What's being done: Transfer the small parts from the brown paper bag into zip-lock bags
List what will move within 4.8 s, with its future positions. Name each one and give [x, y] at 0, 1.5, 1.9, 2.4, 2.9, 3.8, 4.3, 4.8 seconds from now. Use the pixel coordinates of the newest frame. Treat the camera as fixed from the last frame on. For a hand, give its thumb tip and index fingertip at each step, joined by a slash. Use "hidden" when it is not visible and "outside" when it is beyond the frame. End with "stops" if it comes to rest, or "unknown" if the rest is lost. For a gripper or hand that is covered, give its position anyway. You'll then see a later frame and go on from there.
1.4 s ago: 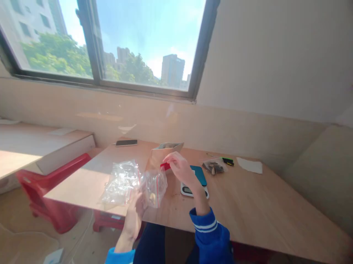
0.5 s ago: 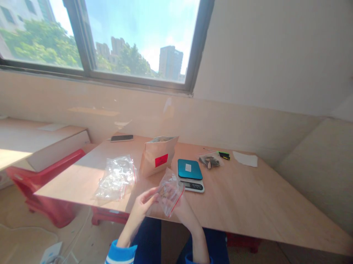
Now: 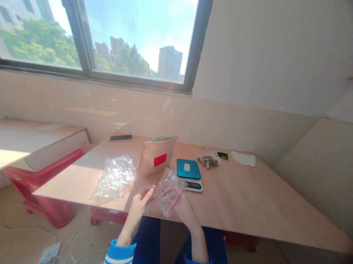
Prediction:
clear zip-lock bag with red seal: [168, 193] [139, 183] [144, 183] [155, 179] [149, 176] [114, 171] [117, 174] [118, 170]
clear zip-lock bag with red seal: [208, 161] [208, 161] [208, 161] [208, 161] [208, 161] [208, 161] [209, 158] [223, 170]
left hand: [155, 190]/[156, 187] [121, 184]/[122, 179] [129, 186]/[129, 180] [135, 187]/[137, 180] [136, 187]/[136, 182] [98, 185]/[100, 181] [106, 182]/[97, 181] [121, 173]/[122, 168]
right hand: [163, 198]/[165, 192] [159, 141]/[157, 146] [161, 159]/[158, 165] [167, 157]/[165, 160] [157, 188]/[155, 178] [181, 179]/[176, 178] [205, 162]/[205, 157] [221, 175]/[221, 169]

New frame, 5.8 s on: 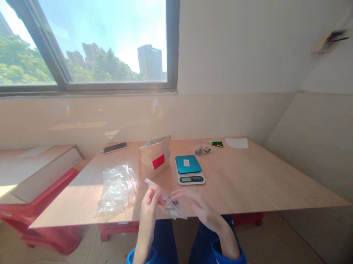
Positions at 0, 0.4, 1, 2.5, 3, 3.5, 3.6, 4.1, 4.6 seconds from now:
clear zip-lock bag with red seal: [167, 201] [172, 204] [188, 194] [177, 192] [173, 188] [160, 183] [156, 181] [143, 182] [145, 181]
small bunch of dried slices: hidden hidden hidden hidden [176, 187] [183, 181] [182, 178] [158, 137] hidden
left hand: [163, 189]/[162, 198] [171, 193]/[169, 204] [173, 199]/[172, 209] [175, 200]/[176, 197] [167, 192]/[170, 188] unknown
right hand: [184, 202]/[172, 201] [170, 197]/[170, 197] [202, 178]/[202, 180] [177, 190]/[176, 183] [178, 189]/[181, 183] [182, 182]/[186, 178] [186, 181]/[189, 177] [160, 137]/[156, 135] [161, 142]/[157, 136]

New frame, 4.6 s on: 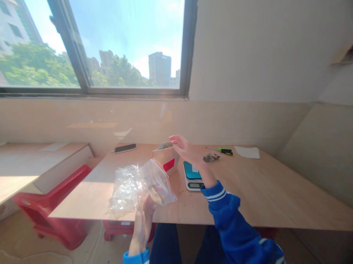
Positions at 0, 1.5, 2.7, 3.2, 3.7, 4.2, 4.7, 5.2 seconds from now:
clear zip-lock bag with red seal: [157, 183] [157, 181] [152, 180] [172, 185] [174, 192] [141, 185] [157, 178] [168, 185]
small bunch of dried slices: hidden [155, 201] [151, 199] [167, 198] [172, 198] [173, 137] hidden hidden
left hand: [147, 194]/[154, 186] [151, 193]/[151, 181] [143, 195]/[145, 181] [163, 197]/[159, 181] [162, 195]/[159, 187] [131, 195]/[128, 188] [149, 190]/[144, 183] [158, 201]/[155, 187]
right hand: [173, 146]/[170, 140] [180, 172]/[183, 159] [174, 143]/[169, 142] [174, 189]/[173, 188] [168, 202]/[165, 193] [174, 139]/[174, 138] [158, 201]/[163, 182] [174, 195]/[173, 187]

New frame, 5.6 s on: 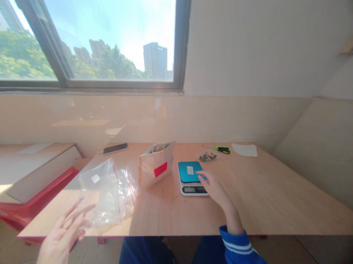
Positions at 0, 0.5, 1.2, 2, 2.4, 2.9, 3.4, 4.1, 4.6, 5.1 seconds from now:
clear zip-lock bag with red seal: [137, 193] [116, 192] stops
clear zip-lock bag with red seal: [208, 157] [203, 171] [189, 210] [163, 206] [186, 195] [181, 200] [177, 203] [173, 207] [164, 195] [151, 194]
small bunch of dried slices: hidden hidden hidden hidden hidden hidden hidden [180, 211] [191, 183] [158, 142]
small bunch of dried slices: hidden hidden hidden hidden hidden hidden hidden hidden [165, 207] [152, 206]

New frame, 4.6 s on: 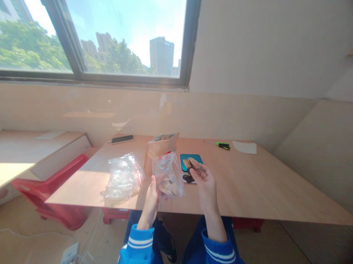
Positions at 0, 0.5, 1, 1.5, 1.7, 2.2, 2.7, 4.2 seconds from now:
clear zip-lock bag with red seal: [168, 176] [156, 175] [156, 175] [157, 170] [165, 172] [176, 176] [179, 179] [140, 174]
small bunch of dried slices: [191, 168] [163, 132] [162, 137] hidden hidden hidden hidden hidden
small bunch of dried slices: [168, 188] [156, 186] [155, 185] [160, 180] [167, 185] [173, 184] [178, 185] [168, 125]
left hand: [156, 175]/[166, 175] [145, 175]/[155, 174] [144, 174]/[152, 173] [150, 183]/[154, 170] [159, 185]/[161, 171] [170, 183]/[169, 173] [172, 181]/[172, 181] [131, 178]/[135, 173]
right hand: [191, 167]/[196, 163] [165, 133]/[168, 130] [166, 139]/[163, 133] [176, 155]/[170, 155] [176, 175]/[174, 174] [176, 190]/[175, 179] [181, 186]/[180, 175] [170, 130]/[171, 125]

